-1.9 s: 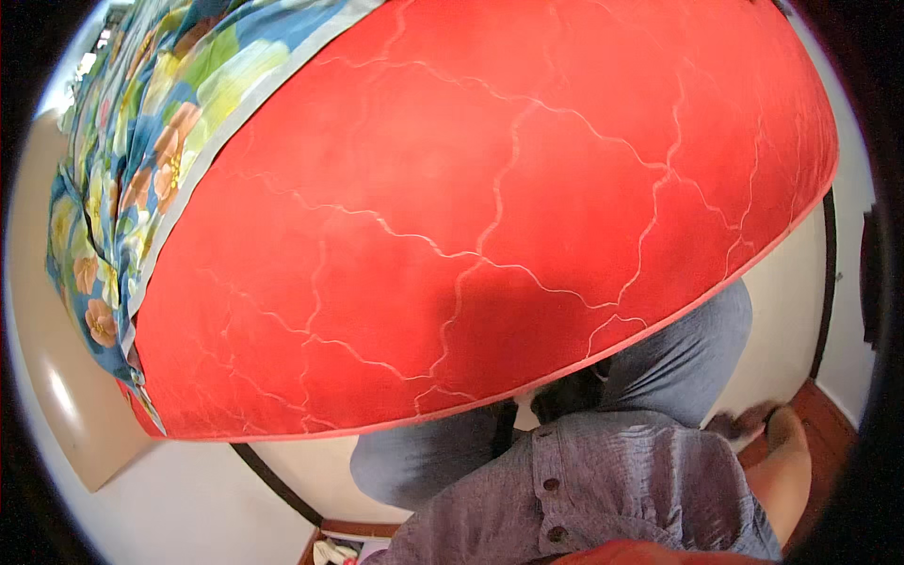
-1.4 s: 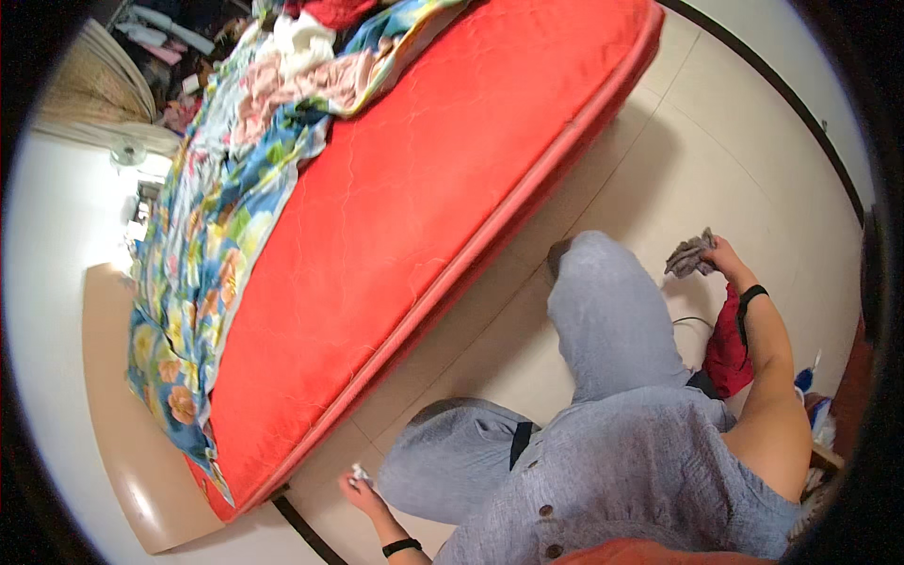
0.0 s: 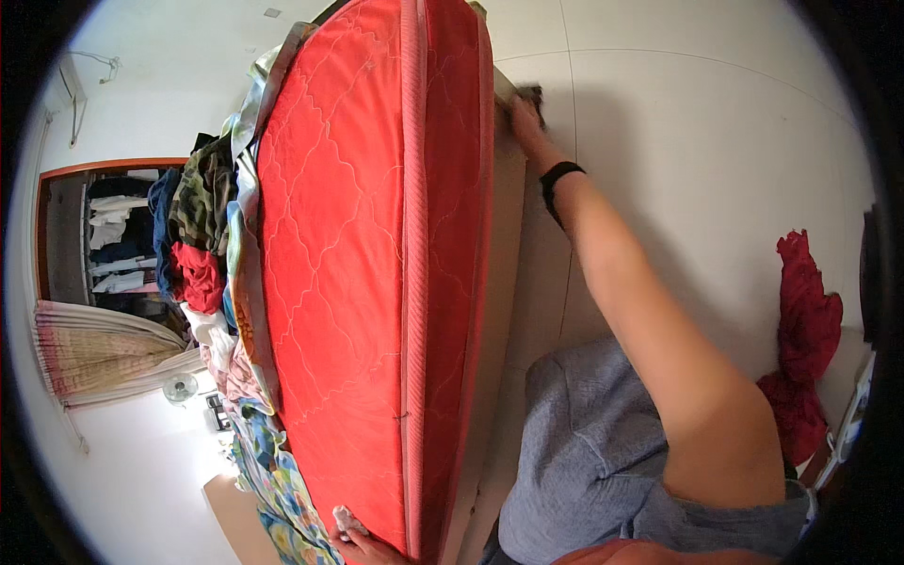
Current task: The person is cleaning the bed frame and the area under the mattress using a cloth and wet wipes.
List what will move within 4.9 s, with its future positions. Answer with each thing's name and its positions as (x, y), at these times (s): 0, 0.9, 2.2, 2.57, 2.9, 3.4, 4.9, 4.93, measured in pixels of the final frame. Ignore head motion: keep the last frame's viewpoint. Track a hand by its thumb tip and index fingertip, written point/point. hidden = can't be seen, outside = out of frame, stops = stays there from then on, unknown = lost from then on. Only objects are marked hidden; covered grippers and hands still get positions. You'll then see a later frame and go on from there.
gray-brown cleaning cloth: (530, 99) (560, 112) hidden hidden hidden (489, 181) hidden hidden
right hand: (511, 96)/(509, 92) (543, 110)/(548, 104) (475, 84)/(460, 63) (522, 69)/(465, 71) (483, 256)/(461, 245) (484, 193)/(484, 187) (486, 130)/(483, 116) (485, 140)/(483, 125)

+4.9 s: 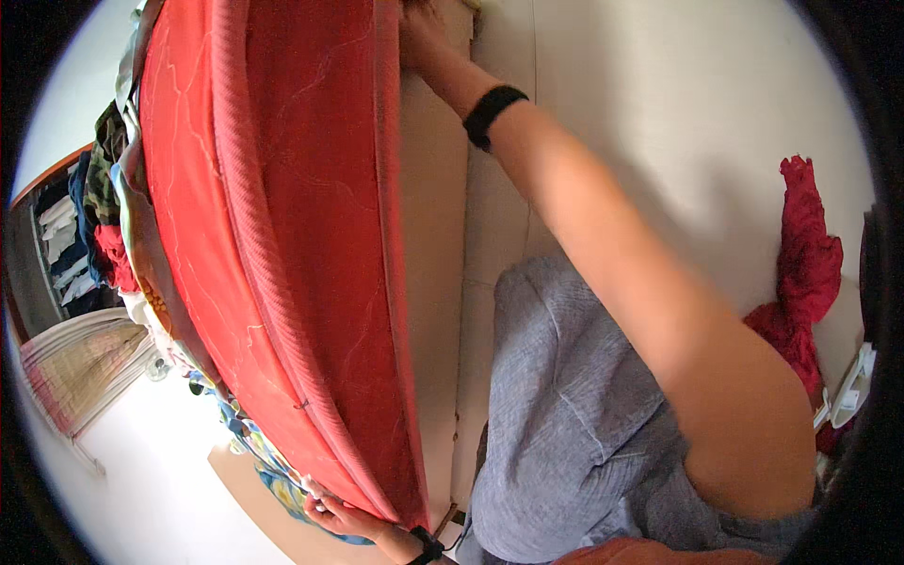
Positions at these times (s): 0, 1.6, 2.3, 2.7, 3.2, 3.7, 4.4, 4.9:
gray-brown cleaning cloth: hidden (437, 281) (435, 430) (461, 159) (476, 184) (490, 208) (444, 409) (414, 261)
white wet wipe: (314, 493) (310, 487) (439, 471) hidden hidden hidden hidden (424, 427)
left hand: (317, 494)/(314, 491) (318, 501)/(317, 501) (437, 459)/(427, 457) (412, 467)/(403, 461) (408, 439)/(391, 444) (411, 436)/(394, 442) (420, 430)/(400, 440) (407, 431)/(393, 435)
right hand: (384, 29)/(381, 14) (407, 243)/(394, 238) (421, 417)/(400, 409) (424, 155)/(399, 144) (433, 382)/(411, 371) (463, 228)/(437, 226) (444, 396)/(427, 396) (369, 266)/(347, 248)

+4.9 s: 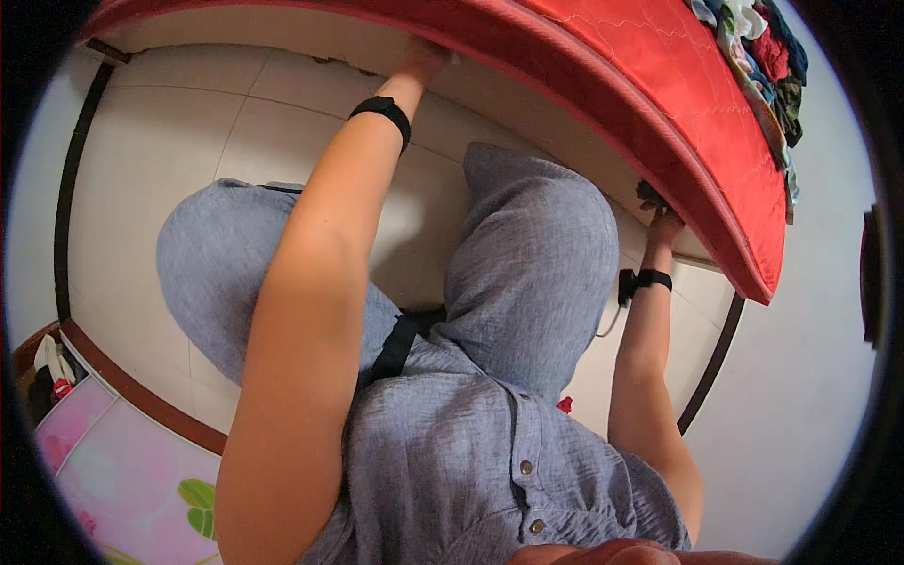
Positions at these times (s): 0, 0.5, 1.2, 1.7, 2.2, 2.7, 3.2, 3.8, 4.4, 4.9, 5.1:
gray-brown cleaning cloth: (651, 195) (631, 206) (709, 258) (701, 257) (717, 233) (710, 227) (707, 226) (686, 216) (616, 154) (713, 268) (695, 226)
white wet wipe: (452, 56) (464, 99) (433, 29) (447, 27) (502, 34) outside outside outside hidden hidden hidden
red mattress: (650, 78) (650, 78) (650, 78) (537, 37) (561, 9) outside outside (606, 65) stops
left hand: (456, 33)/(455, 11) (486, 77)/(481, 81) outside outside outside outside outside outside (429, 13)/(422, 2) (442, 10)/outside (424, 7)/outside
right hand: (678, 192)/(681, 179) (671, 198)/(658, 182) (743, 237)/(725, 230) (752, 234)/(737, 229) (755, 202)/(738, 199) (751, 212)/(732, 193) (740, 201)/(718, 191) (731, 231)/(713, 207) (599, 167)/(605, 155) (699, 242)/(703, 248) (678, 224)/(684, 229)

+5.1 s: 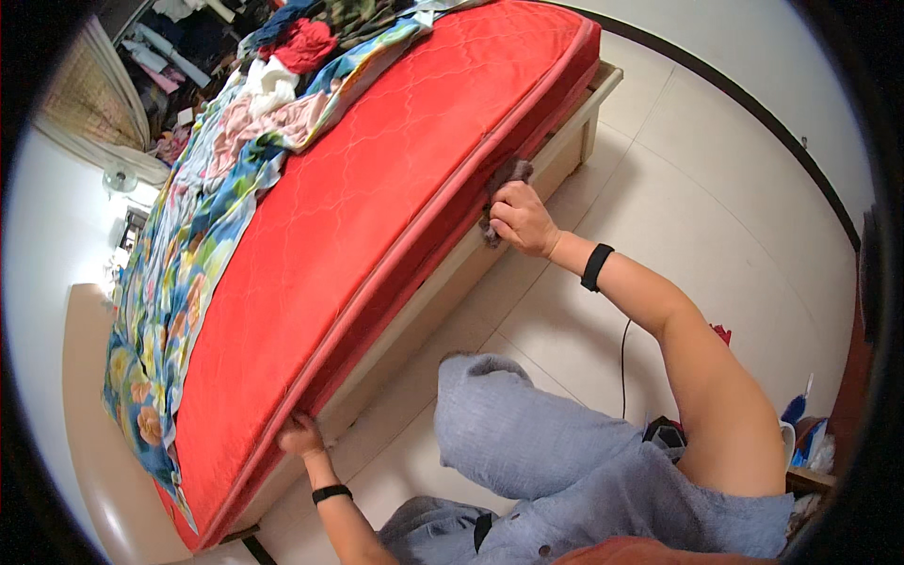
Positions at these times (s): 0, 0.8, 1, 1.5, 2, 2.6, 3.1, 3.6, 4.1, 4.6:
gray-brown cleaning cloth: (506, 184) (611, 89) (625, 79) (458, 254) (397, 289) (429, 284) (437, 277) (419, 300) (450, 259) (464, 228)
white wet wipe: hidden hidden hidden hidden (337, 418) (417, 309) (337, 384) (335, 410) (410, 313) (403, 327)
left hand: (295, 407)/(285, 402) (295, 417)/(280, 415) (299, 403)/(284, 399) (297, 393)/(289, 391) (329, 415)/(320, 413) (402, 310)/(401, 301) (327, 389)/(328, 383) (335, 417)/(333, 411) (406, 320)/(403, 318) (313, 369)/(316, 371)
right hand: (501, 212)/(508, 201) (614, 70)/(616, 64) (594, 87)/(598, 84) (456, 265)/(450, 240) (430, 294)/(412, 304) (434, 257)/(405, 264) (431, 253)/(409, 254) (411, 278)/(392, 278) (446, 240)/(418, 235) (460, 207)/(435, 204)

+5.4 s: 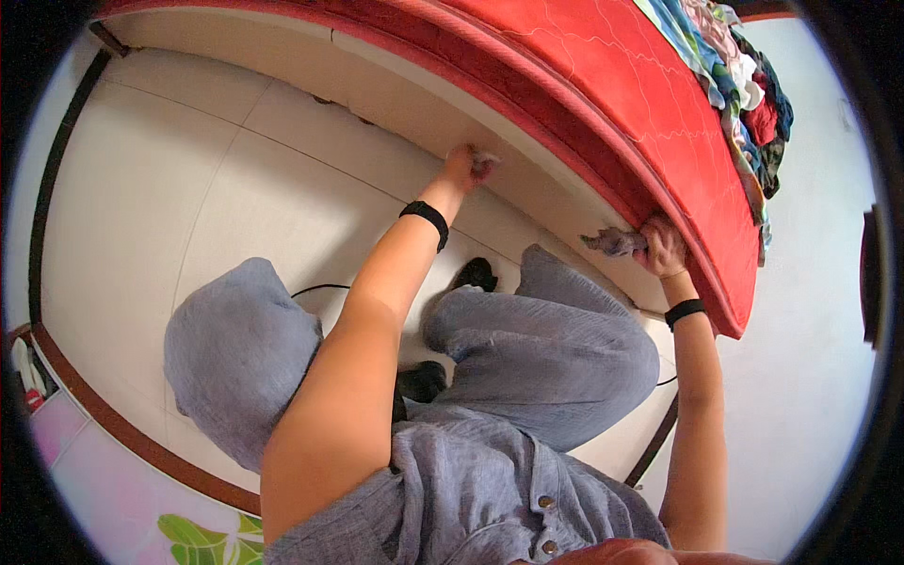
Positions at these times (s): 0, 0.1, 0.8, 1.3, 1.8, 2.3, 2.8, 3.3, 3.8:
white wet wipe: (484, 161) (482, 137) (425, 112) (372, 92) (465, 138) (562, 201) (587, 209) (359, 45) (523, 137)
left hand: (471, 140)/(480, 142) (467, 109)/(479, 111) (517, 186)/(516, 176) (383, 90)/(370, 85) (509, 124)/(498, 103) (574, 205)/(572, 198) (581, 195)/(584, 190) (354, 49)/(337, 36) (510, 129)/(497, 102)
right hand: (639, 240)/(644, 223) (643, 245)/(647, 226) (619, 241)/(620, 233) (640, 238)/(646, 218) (646, 240)/(653, 221) (637, 234)/(641, 215) stops

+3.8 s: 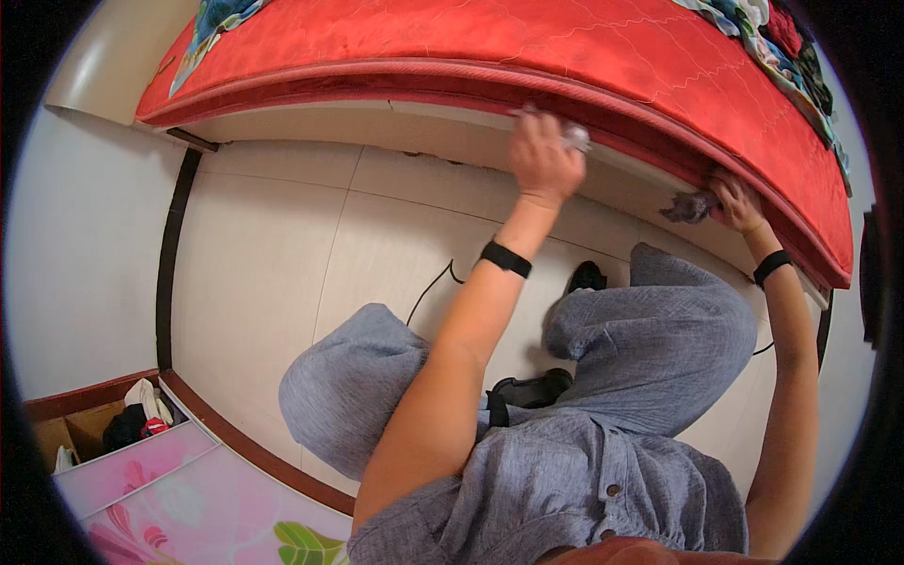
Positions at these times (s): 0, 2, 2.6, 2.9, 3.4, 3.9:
gray-brown cleaning cloth: (691, 208) (606, 146) (753, 242) (727, 206) (689, 203) (525, 136)
white wet wipe: (572, 136) (589, 118) (582, 119) (599, 121) (431, 85) hidden
left hand: (560, 133)/(539, 114) (591, 139)/(594, 120) (584, 125)/(584, 115) (592, 138)/(594, 119) (440, 89)/(425, 77) (435, 69)/(415, 69)
right hand: (716, 201)/(712, 176) (616, 173)/(611, 157) (758, 245)/(771, 235) (695, 202)/(701, 192) (684, 209)/(681, 195) (519, 156)/(515, 142)

